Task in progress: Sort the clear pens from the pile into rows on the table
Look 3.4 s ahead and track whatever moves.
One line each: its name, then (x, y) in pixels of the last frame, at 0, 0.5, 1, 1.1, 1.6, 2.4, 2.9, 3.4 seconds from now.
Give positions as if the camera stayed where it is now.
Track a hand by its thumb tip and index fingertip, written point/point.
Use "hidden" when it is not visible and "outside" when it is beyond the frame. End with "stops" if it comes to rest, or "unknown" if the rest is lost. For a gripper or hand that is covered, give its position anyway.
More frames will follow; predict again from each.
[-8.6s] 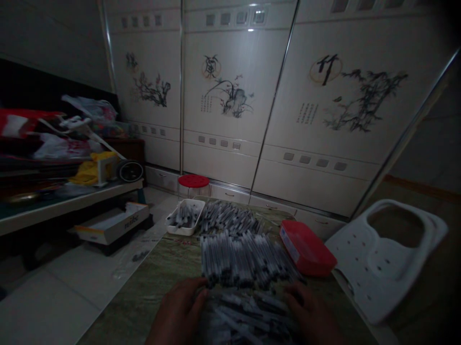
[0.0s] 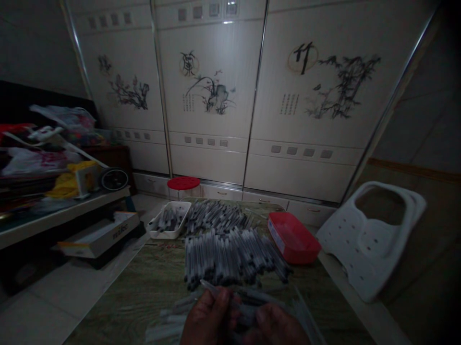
clear pen: (222, 295) (221, 294) (217, 292) (210, 288) (206, 283) hidden hidden hidden
left hand: (229, 289)/(231, 298) (225, 286)/(229, 298) (221, 283)/(224, 292) (213, 279)/(215, 286) (209, 281)/(209, 276) (232, 315)/(243, 293) (247, 320)/(251, 295) (254, 318)/(246, 286)

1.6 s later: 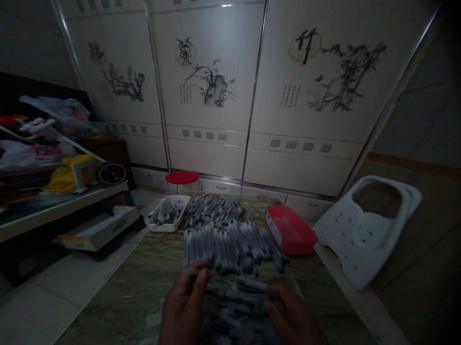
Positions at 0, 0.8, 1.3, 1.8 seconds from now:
left hand: (206, 271)/(207, 266) (229, 303)/(240, 282) (244, 307)/(248, 284) (250, 305)/(243, 276)
right hand: (268, 302)/(265, 300) (275, 291)/(272, 297) (274, 291)/(271, 298) (269, 287)/(267, 295)

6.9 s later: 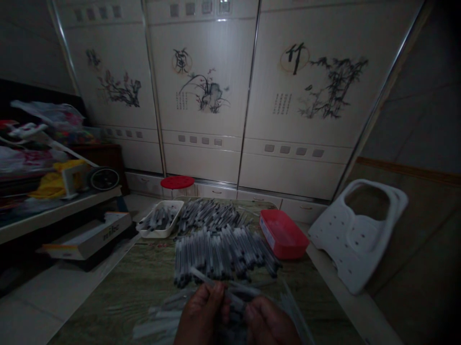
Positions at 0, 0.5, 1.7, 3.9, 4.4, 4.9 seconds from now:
left hand: (223, 284)/(226, 296) (226, 285)/(228, 297) (225, 286)/(228, 303) (196, 271)/(199, 271) (216, 287)/(213, 273) (229, 292)/(232, 294)

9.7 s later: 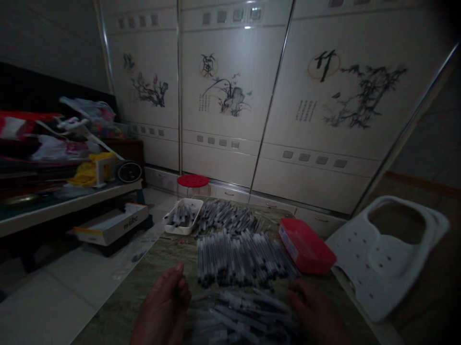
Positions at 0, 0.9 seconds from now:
left hand: (184, 268)/(179, 277) (168, 270)/(162, 278)

